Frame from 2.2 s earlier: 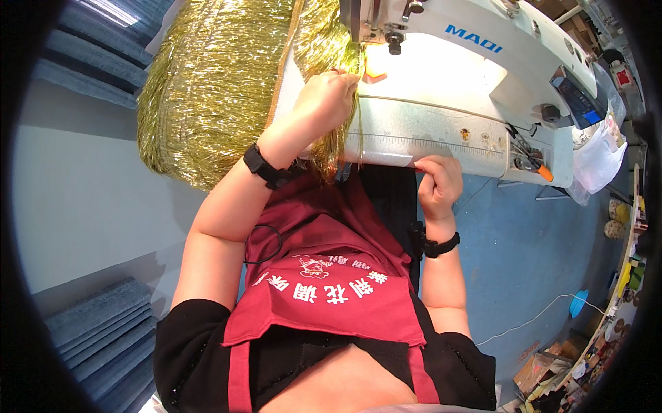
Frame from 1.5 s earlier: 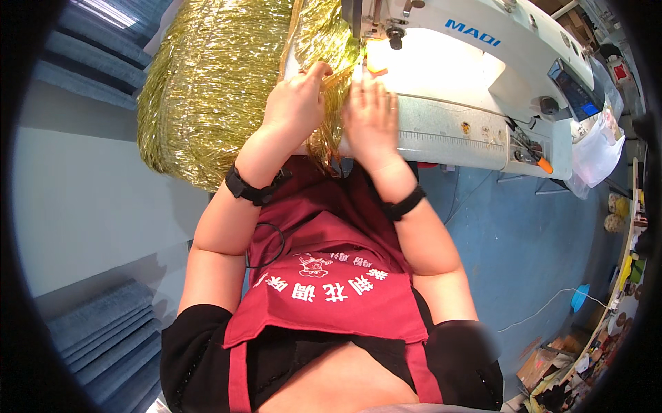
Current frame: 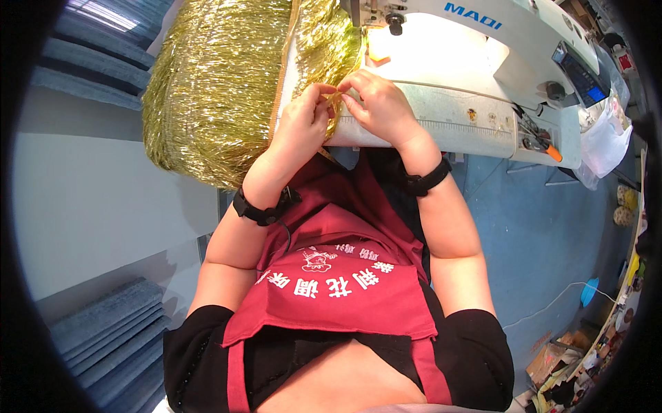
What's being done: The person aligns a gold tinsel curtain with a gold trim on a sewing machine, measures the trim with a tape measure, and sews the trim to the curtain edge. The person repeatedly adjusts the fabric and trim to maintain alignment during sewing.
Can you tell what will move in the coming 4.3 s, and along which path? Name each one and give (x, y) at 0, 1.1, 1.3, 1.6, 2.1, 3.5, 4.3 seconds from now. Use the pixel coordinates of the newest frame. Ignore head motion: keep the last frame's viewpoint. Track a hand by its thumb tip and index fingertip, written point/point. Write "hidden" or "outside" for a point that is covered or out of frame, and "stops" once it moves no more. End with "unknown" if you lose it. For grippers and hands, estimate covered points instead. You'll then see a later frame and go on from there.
gold tinsel curtain: (326, 50) (329, 50) (330, 50) (331, 50) (328, 56) (326, 65) (325, 69)
gold trim ribbon: (339, 101) (351, 96) (355, 91) (356, 90) (351, 97) (361, 99) (359, 103)
black thread snips: (521, 114) (521, 114) (521, 114) (523, 113) (473, 93) (371, 96) (360, 108)
left hand: (323, 104)/(330, 91) (336, 106)/(331, 102) (339, 107)/(337, 103) (343, 105)/(341, 102) (339, 106)/(336, 101) (353, 136)/(352, 129) (351, 137)/(351, 130)
right hand: (345, 98)/(346, 89) (377, 102)/(378, 96) (493, 105)/(495, 100) (530, 122)/(531, 116) (481, 111)/(481, 104) (381, 109)/(386, 98) (366, 119)/(364, 106)

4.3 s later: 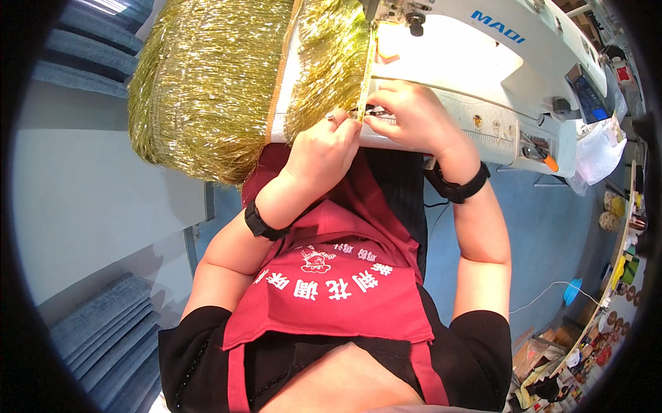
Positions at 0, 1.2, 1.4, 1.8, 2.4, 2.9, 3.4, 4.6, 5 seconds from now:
gold tinsel curtain: (329, 62) (334, 56) (336, 50) (334, 50) (334, 52) (333, 53) (335, 56) (337, 25) (338, 31)
gold trim ribbon: (363, 101) (371, 95) (371, 95) (376, 98) (375, 97) (375, 93) (377, 89) (369, 86) (368, 93)
black thread snips: (372, 112) (509, 107) (514, 120) stops
left hand: (352, 136)/(352, 129) (332, 110)/(316, 114) (337, 109)/(326, 108) (366, 128)/(359, 123) (378, 131)/(366, 129) (377, 131)/(364, 132) (371, 129)/(364, 129) (365, 87)/(358, 83) (361, 97)/(365, 82)
right hand: (371, 119)/(368, 104) (502, 107)/(509, 96) (415, 118)/(411, 100) (388, 138)/(379, 122) (389, 141)/(381, 129) (390, 141)/(381, 129) (392, 132)/(382, 121) (392, 95)/(379, 78) (394, 95)/(381, 80)

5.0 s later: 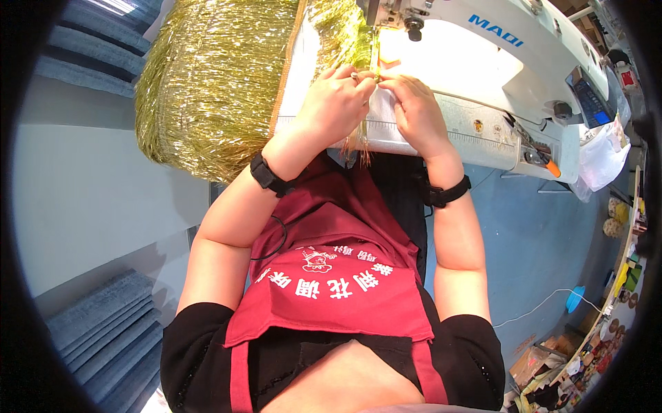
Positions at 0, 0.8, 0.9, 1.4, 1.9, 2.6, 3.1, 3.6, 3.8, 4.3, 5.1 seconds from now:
gold tinsel curtain: (341, 36) (342, 35) (343, 35) (342, 35) (341, 35) (344, 38) (344, 39) (344, 34) (342, 29) (344, 26) (345, 22)
gold trim ribbon: (370, 98) (381, 94) (389, 100) (391, 100) (391, 99) (379, 112) (378, 113) (376, 114) (375, 114) stops
left hand: (363, 102)/(367, 86) (381, 101)/(378, 87) (379, 105)/(378, 84) (376, 108)/(381, 81) (377, 106)/(380, 80) (367, 101)/(370, 82) (361, 100)/(373, 79) (356, 93)/(368, 77) (356, 86)/(370, 70) (351, 80)/(369, 63) (350, 73)/(369, 55)
right hand: (396, 100)/(383, 85) (385, 82)/(380, 69) (391, 83)/(387, 68) (396, 85)/(389, 71) (395, 87)/(390, 73) (381, 101)/(377, 87) (381, 101)/(376, 88) (380, 99)/(375, 89) (379, 99)/(375, 88) (380, 90)/(376, 81) (377, 84)/(375, 78)

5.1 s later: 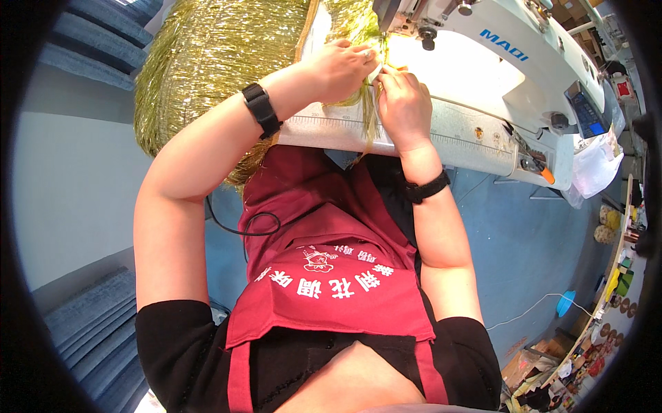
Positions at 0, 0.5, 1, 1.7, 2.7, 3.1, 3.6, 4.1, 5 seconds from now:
gold tinsel curtain: (354, 25) (351, 21) (351, 16) (350, 1) outside outside outside hidden hidden
gold trim ribbon: (374, 116) (378, 118) (380, 119) (379, 123) (340, 83) (356, 98) (378, 104) (373, 63) (365, 85)
left hand: (356, 75)/(376, 59) (359, 67)/(372, 53) (357, 65)/(370, 47) (352, 58)/(369, 40) (322, 51)/(332, 42) (338, 41)/(338, 40) outside (346, 11)/(345, 19) (357, 134)/(370, 137)
right hand: (382, 88)/(381, 82) (378, 91)/(381, 82) (379, 92)/(382, 81) (381, 96)/(382, 77) (334, 110)/(325, 93) (348, 150)/(347, 124) (368, 207)/(356, 202) (366, 126)/(350, 131) (408, 177)/(407, 172)

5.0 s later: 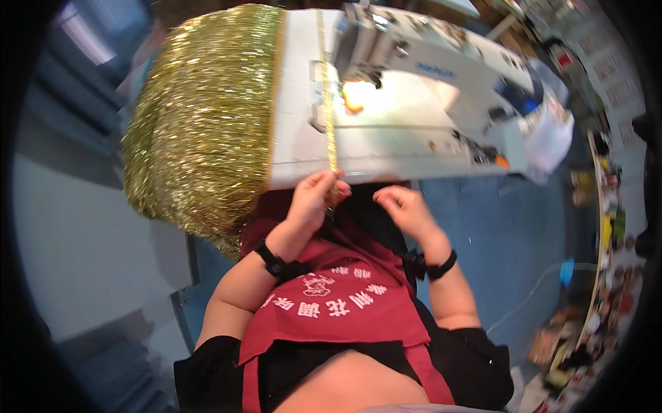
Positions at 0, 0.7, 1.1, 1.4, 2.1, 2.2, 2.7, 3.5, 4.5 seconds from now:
gold trim ribbon: (330, 129) (335, 136) (336, 143) (338, 152) (335, 149) (335, 149) (339, 175) (344, 207) (351, 216)
black thread snips: hidden (461, 128) (395, 148) (352, 174) (343, 164) (343, 164) (359, 154) (473, 132) (473, 132)
left hand: (331, 172)/(341, 173) (340, 175)/(347, 172) (342, 175)/(349, 174) (342, 174)/(350, 173) (340, 177)/(348, 174) (340, 177)/(347, 175) (339, 180)/(346, 179) (344, 211)/(347, 206) (276, 214)/(277, 216)
right hand: (381, 198)/(379, 195) (464, 134)/(465, 127) (400, 145)/(400, 148) (352, 166)/(360, 172) (336, 172)/(360, 178) (334, 173)/(358, 178) (353, 155)/(369, 158) (371, 173)/(357, 178) (423, 216)/(414, 226)

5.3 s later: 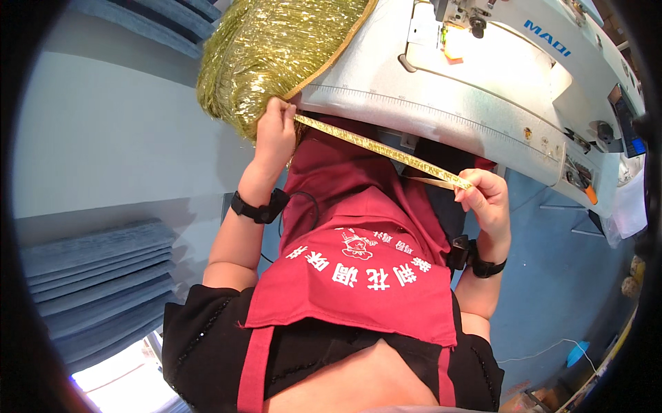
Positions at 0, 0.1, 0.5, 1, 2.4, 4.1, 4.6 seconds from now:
gold trim ribbon: (383, 150) (380, 138) (386, 123) (397, 122) (447, 139) (477, 246) (480, 246)
left hand: (293, 106)/(287, 111) (286, 95)/(282, 102) (278, 85)/(278, 89) (286, 89)/(283, 92) (307, 108)/(307, 110) (261, 65)/(257, 50) unknown
right hand: (464, 190)/(457, 198) (466, 180)/(460, 188) (469, 158)/(469, 162) (489, 158)/(493, 160) (556, 192)/(555, 190) (540, 328)/(535, 331) (525, 314)/(525, 311)

